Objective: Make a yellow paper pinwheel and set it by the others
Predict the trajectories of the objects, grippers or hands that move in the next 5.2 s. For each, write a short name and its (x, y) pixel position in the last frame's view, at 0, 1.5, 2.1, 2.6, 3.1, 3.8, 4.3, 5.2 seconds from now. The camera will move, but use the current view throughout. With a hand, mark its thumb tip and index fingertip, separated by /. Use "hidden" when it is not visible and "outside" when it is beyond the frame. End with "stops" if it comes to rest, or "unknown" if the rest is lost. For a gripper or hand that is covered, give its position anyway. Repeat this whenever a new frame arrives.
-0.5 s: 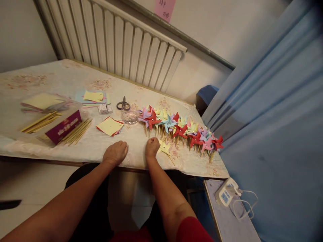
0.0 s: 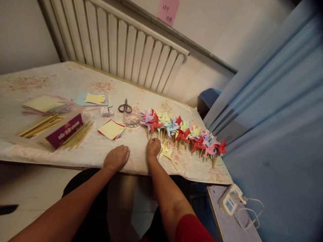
red paper pinwheel: (155, 124) (151, 122) stops
right hand: (153, 140)/(152, 140) (149, 139)/(147, 140) (148, 138)/(146, 139) stops

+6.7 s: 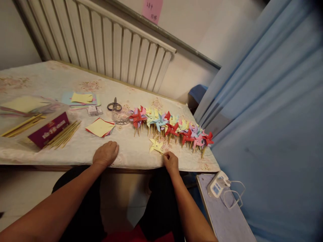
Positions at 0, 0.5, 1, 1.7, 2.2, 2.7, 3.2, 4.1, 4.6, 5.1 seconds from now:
right hand: (166, 157)/(163, 158) (168, 156)/(167, 157) (165, 157)/(165, 158) (167, 158)/(165, 159) (167, 158)/(165, 159) (168, 158)/(166, 160) (166, 157)/(163, 160) (137, 136)/(136, 136) stops

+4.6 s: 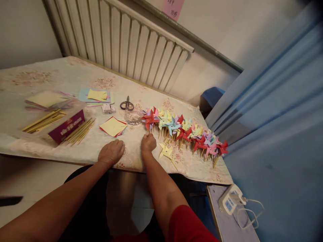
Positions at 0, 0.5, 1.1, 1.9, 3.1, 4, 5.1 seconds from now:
red paper pinwheel: (150, 120) (149, 120) (160, 121) stops
right hand: (147, 136)/(146, 137) (147, 137)/(145, 138) (157, 137)/(154, 138) (156, 136)/(154, 137) (153, 138)/(152, 138) (151, 135)/(148, 136) (148, 133)/(147, 133)

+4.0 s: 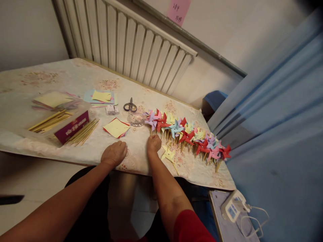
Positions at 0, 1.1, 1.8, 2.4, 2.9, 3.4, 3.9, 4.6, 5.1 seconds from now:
right hand: (153, 137)/(151, 138) (151, 134)/(150, 135) (151, 137)/(149, 137) (160, 150)/(156, 152) (157, 137)/(155, 137) (157, 135)/(155, 135) (158, 135)/(155, 135) (159, 135)/(157, 135) (158, 150)/(155, 151)

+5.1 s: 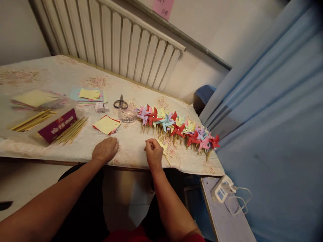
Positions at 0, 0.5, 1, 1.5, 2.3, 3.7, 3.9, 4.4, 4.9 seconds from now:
right hand: (148, 143)/(145, 144) (177, 160)/(174, 161) (179, 159)/(174, 160) (178, 159)/(174, 160) (173, 160)/(172, 159) (171, 161)/(169, 161) stops

